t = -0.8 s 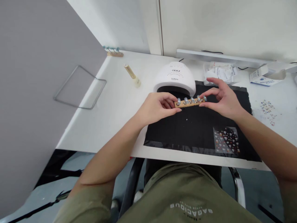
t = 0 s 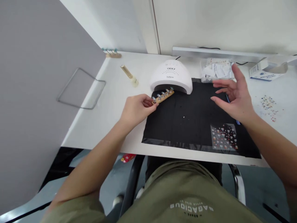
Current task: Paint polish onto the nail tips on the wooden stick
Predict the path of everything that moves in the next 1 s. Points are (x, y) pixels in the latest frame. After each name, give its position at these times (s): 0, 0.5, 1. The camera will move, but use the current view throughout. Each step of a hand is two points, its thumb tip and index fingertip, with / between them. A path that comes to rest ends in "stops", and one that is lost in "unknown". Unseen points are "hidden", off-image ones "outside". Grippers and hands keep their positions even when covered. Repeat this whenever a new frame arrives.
wooden stick with nail tips: (163, 97) (167, 93) (169, 89)
left hand: (157, 105)/(154, 105) (172, 95)/(166, 97) (167, 93)/(162, 94)
right hand: (212, 98)/(229, 62) (202, 110)/(209, 74) (185, 91)/(183, 67)

